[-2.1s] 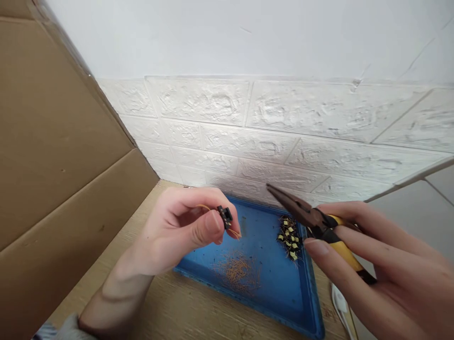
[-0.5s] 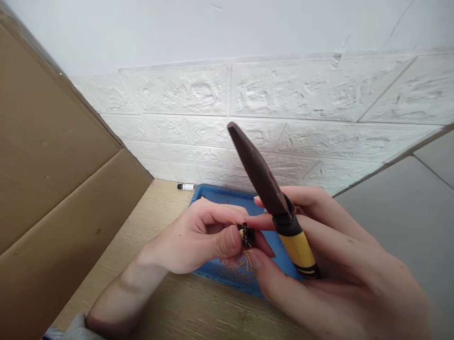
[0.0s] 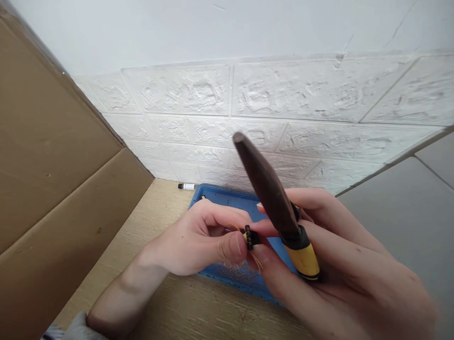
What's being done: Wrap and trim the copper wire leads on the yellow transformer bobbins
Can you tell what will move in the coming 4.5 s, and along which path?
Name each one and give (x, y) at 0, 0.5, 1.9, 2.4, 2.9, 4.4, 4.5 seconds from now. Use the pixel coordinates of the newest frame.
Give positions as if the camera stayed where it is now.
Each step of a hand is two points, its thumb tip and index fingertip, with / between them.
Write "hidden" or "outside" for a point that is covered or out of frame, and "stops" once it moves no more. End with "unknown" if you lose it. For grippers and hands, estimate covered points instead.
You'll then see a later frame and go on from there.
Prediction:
yellow-handled needle-nose pliers: (294, 232) (296, 225) (324, 208) (317, 208) (307, 206) (289, 208) (284, 207)
yellow and black transformer bobbin with copper leads: (249, 237) (248, 245) (264, 232) (263, 229) (261, 227) (240, 237) (240, 237)
left hand: (270, 254)/(252, 268) (258, 250)/(272, 275) (273, 237)/(280, 218) (279, 243)/(277, 208) (270, 237)/(281, 210) (254, 245)/(239, 240) (266, 250)/(238, 240)
right hand: (257, 233)/(248, 239) (265, 250)/(251, 251) (247, 228)/(266, 229) (242, 224)/(255, 224) (243, 226)/(257, 230) (234, 224)/(243, 218) (232, 218)/(244, 210)

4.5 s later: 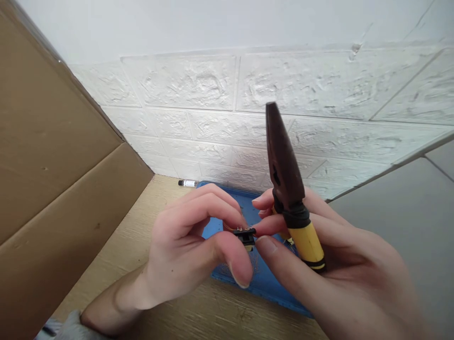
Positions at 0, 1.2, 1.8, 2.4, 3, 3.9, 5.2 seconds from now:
yellow-handled needle-nose pliers: (293, 208) (312, 219) (311, 217) (302, 213) (291, 209) (319, 220) (322, 251)
yellow and black transformer bobbin with copper leads: (245, 238) (249, 247) (249, 245) (249, 251) (255, 250) (250, 243) (256, 250)
left hand: (279, 256)/(243, 240) (275, 268)/(253, 266) (263, 240)/(255, 257) (294, 273)/(257, 251) (314, 292)/(254, 252) (305, 275)/(260, 246) (278, 276)/(258, 267)
right hand: (237, 217)/(250, 209) (262, 231)/(256, 254) (243, 230)/(249, 231) (239, 223)/(251, 223) (238, 220)/(248, 223) (247, 229)/(254, 239) (229, 231)/(248, 225)

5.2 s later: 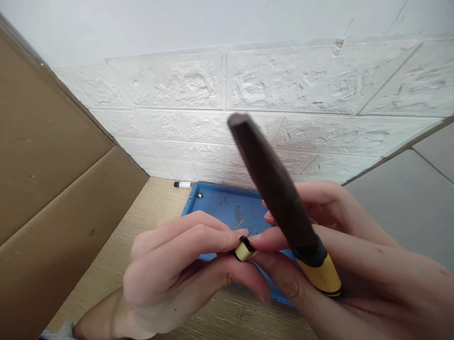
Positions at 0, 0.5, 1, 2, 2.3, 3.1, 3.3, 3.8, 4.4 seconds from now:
yellow-handled needle-nose pliers: (307, 247) (316, 249) (317, 261) (329, 200) (317, 237) (295, 231) (279, 222) (286, 217) (292, 234)
yellow and black transformer bobbin with copper leads: (244, 249) (244, 247) (245, 251) (253, 267) (255, 271) (252, 253) (248, 238) (249, 229) (246, 247)
left hand: (267, 275)/(247, 267) (266, 279)/(236, 261) (272, 276)/(238, 296) (268, 252)/(245, 281) (252, 243)/(251, 264) (258, 236)/(246, 260) (258, 226)/(249, 238) (258, 228)/(249, 233) (274, 266)/(259, 260)
right hand: (216, 232)/(236, 224) (257, 236)/(250, 259) (262, 233)/(249, 258) (262, 240)/(267, 235) (264, 243)/(260, 265) (261, 238)/(261, 248) (262, 233)/(261, 242) (263, 223)/(272, 243) (271, 234)/(268, 259)

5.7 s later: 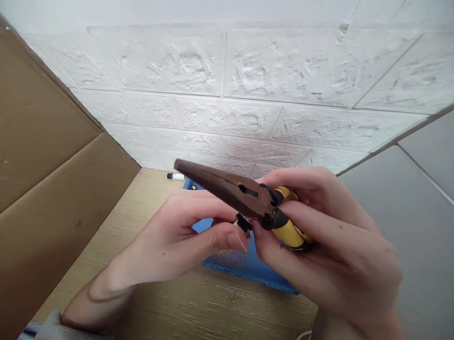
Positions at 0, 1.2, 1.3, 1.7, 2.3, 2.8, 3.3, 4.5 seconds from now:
yellow-handled needle-nose pliers: (271, 207) (293, 246) (293, 248) (293, 201) (300, 224) (281, 217) (272, 211) (285, 225)
yellow and black transformer bobbin with copper leads: (243, 224) hidden hidden (243, 232) (233, 227) (233, 226) (237, 229) (239, 239)
left hand: (267, 241)/(253, 256) (241, 248)/(235, 265) (245, 250)/(242, 262) (275, 258)/(253, 262) (267, 241)/(251, 254) (287, 248)/(245, 264) (283, 266)/(248, 244) (258, 250)/(250, 246)
right hand: (259, 217)/(262, 236) (262, 234)/(273, 252) (274, 230)/(292, 260) (262, 214)/(261, 222) (228, 225)/(237, 214) (244, 221)/(239, 228) (214, 223)/(223, 213) (253, 225)/(249, 223)

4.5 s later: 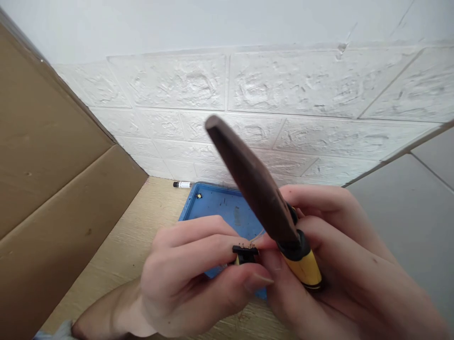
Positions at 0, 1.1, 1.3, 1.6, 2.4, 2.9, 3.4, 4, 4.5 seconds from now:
yellow-handled needle-nose pliers: (292, 241) (315, 209) (300, 215) (282, 231) (293, 237) (291, 237) (291, 238) (309, 239) (301, 252)
yellow and black transformer bobbin with copper leads: (245, 255) (217, 235) (197, 227) (180, 219) (187, 220) (186, 218) (188, 222) (183, 215) (178, 211)
left hand: (264, 270)/(256, 263) (211, 255)/(231, 251) unknown
right hand: (259, 240)/(254, 239) (285, 218)/(274, 229) (274, 222)/(278, 233) (245, 228)/(263, 230) (281, 246)/(276, 254) (241, 242)/(262, 230) (244, 236)/(264, 231) (289, 245)/(292, 244) (252, 248)/(271, 242)

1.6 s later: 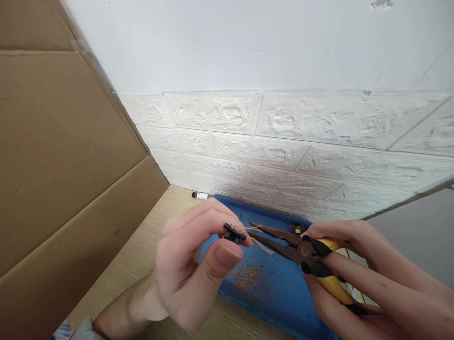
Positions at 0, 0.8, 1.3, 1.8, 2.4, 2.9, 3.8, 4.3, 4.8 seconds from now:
yellow-handled needle-nose pliers: (316, 256) (324, 265) (325, 263) (323, 265) (341, 268) (333, 281) (329, 276) (325, 285) (312, 288)
yellow and black transformer bobbin with copper leads: (233, 234) (238, 235) (236, 234) (237, 237) (233, 230) (228, 227) (227, 228) (224, 238) (179, 198)
left hand: (237, 246)/(246, 249) (247, 248)/(248, 248) (248, 249)/(249, 247) (259, 255)/(251, 292) (252, 224)/(216, 279) (245, 222)/(224, 280) (249, 220)/(217, 281) (262, 215)/(199, 278) (198, 177)/(158, 236)
right hand: (279, 249)/(295, 253) (310, 272)/(308, 279) (272, 262)/(292, 252) (274, 256)/(293, 254) (320, 272)/(322, 272) (280, 270)/(299, 266) (313, 289)/(311, 284) (310, 294)/(299, 271) (291, 294)/(294, 269)

